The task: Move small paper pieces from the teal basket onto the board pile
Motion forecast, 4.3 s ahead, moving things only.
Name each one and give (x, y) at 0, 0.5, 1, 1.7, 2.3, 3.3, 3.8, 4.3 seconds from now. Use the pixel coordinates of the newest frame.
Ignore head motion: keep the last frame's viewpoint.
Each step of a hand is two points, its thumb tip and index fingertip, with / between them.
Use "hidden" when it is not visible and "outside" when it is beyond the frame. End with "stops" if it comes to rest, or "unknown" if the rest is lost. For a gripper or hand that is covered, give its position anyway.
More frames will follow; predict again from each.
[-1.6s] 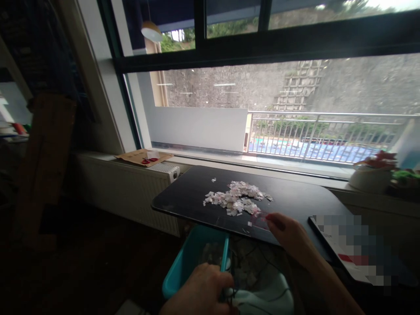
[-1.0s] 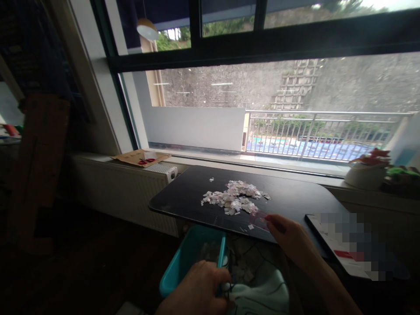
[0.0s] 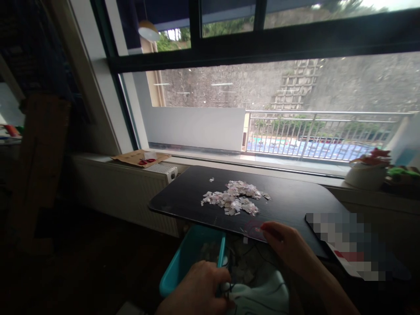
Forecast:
transparent pink plastic protractor: (257, 232) (260, 214) (264, 208) (254, 217) (263, 215) (261, 221) (254, 220) (236, 222)
left hand: (228, 306)/(226, 300) (228, 308)/(225, 301) (233, 312)/(231, 306) (234, 314)/(231, 307) (233, 314)/(228, 306) outside/(232, 307) outside/(233, 306) outside/(238, 304)
right hand: (263, 231)/(259, 231) (269, 213)/(265, 212) (270, 212)/(266, 210) (264, 219)/(260, 218) (272, 218)/(267, 217) (267, 222)/(263, 221) (264, 223)/(259, 221) (248, 222)/(243, 222)

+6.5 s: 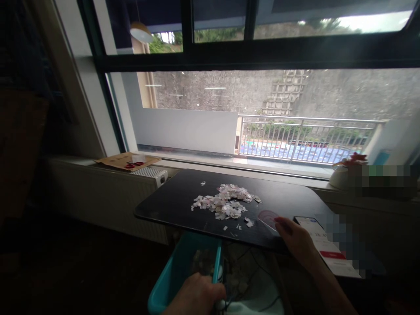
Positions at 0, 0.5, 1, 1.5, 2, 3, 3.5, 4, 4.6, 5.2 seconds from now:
transparent pink plastic protractor: (268, 220) (265, 225) (252, 228) (256, 231) (243, 234) (251, 239) (257, 235) (256, 220) (246, 225) (251, 225)
right hand: (277, 224)/(274, 221) (272, 230)/(269, 226) (261, 230)/(257, 227) (265, 233)/(260, 232) (249, 232)/(245, 234) (260, 241)/(254, 242) (268, 239)/(262, 239) (267, 227)/(261, 225) (255, 230)/(249, 228) (259, 233)/(253, 230)

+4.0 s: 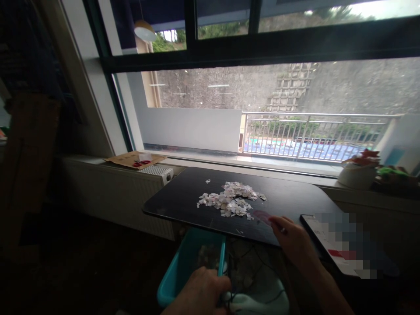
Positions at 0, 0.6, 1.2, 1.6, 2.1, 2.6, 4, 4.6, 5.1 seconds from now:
teal plastic basket: (221, 276) (222, 275) (222, 276) (223, 275) (221, 273) (218, 275) (214, 274) (209, 277) (222, 273)
transparent pink plastic protractor: (262, 217) (252, 222) (257, 222) (241, 226) (233, 228) (216, 234) (240, 223) (239, 238) (256, 214)
left hand: (230, 314)/(226, 309) (228, 314)/(227, 307) outside/(227, 307) outside/(231, 309) outside/(232, 306) outside/(232, 303) (217, 312)/(217, 304) (215, 307)/(214, 303) (232, 314)/(223, 314)
right hand: (273, 224)/(267, 223) (261, 227)/(255, 225) (265, 230)/(259, 227) (245, 233)/(240, 228) (241, 236)/(236, 232) (228, 242)/(219, 238) (250, 228)/(241, 227) (254, 238)/(245, 241) (267, 218)/(260, 217)

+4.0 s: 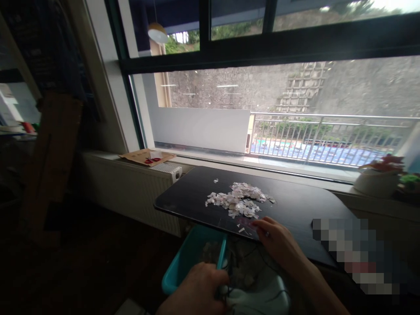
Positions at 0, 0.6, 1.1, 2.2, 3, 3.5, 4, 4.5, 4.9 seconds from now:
transparent pink plastic protractor: (249, 225) (248, 240) (265, 216) (270, 242) (264, 226) (266, 222) (269, 222) (268, 222) (273, 223)
left hand: (225, 311)/(225, 304) (223, 306)/(223, 302) outside/(230, 314) outside/(230, 314) outside/(232, 307) outside/(232, 310) outside/(230, 310) outside/(231, 308) outside/(234, 307)
right hand: (260, 230)/(250, 228) (264, 240)/(254, 243) (277, 221)/(270, 220) (284, 246)/(274, 244) (274, 230)/(266, 227) (274, 227)/(267, 227) (276, 226)/(271, 227) stops

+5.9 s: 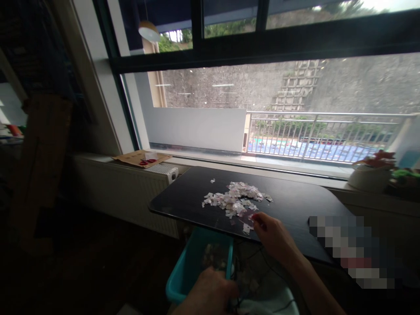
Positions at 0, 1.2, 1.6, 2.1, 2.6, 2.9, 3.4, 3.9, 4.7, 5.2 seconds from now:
transparent pink plastic protractor: (247, 218) (261, 228) (258, 224) (260, 224) (250, 222) (250, 229) (247, 222) (245, 221) (265, 226) (325, 232)
small clump of white paper scraps: (250, 221) (250, 221) (250, 221) (250, 221) (250, 221) (250, 221) (250, 221) (250, 221) (253, 234) (252, 235)
left hand: outside/(233, 309) outside/(230, 309) outside/(221, 312) unknown
right hand: (254, 222)/(249, 222) (272, 229)/(267, 229) (268, 226)/(262, 225) (270, 226)/(265, 227) (261, 226)/(257, 226) (262, 231)/(257, 232) (256, 225)/(250, 227) (253, 229)/(248, 227) (273, 228)/(268, 230) (333, 227)/(335, 235)

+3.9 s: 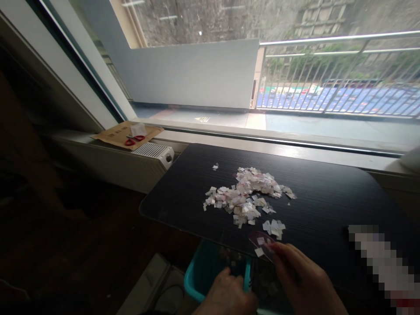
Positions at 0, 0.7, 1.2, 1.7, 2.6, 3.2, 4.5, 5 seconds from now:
teal plastic basket: (244, 283) (238, 284) (237, 285) stops
transparent pink plastic protractor: (261, 244) (287, 247) (372, 258) (388, 265) (293, 242) (294, 251) (305, 228) (302, 224)
small clump of white paper scraps: (272, 231) (267, 240) (266, 240) (266, 240) (267, 244) (271, 250) stops
left hand: outside/(246, 311) outside/(236, 311) unknown
right hand: (274, 260)/(265, 254) (300, 254)/(291, 253) (394, 264)/(384, 261) (404, 275)/(390, 267) (306, 250)/(300, 247) (309, 258)/(302, 257) (318, 238)/(313, 235) (317, 232)/(313, 230)

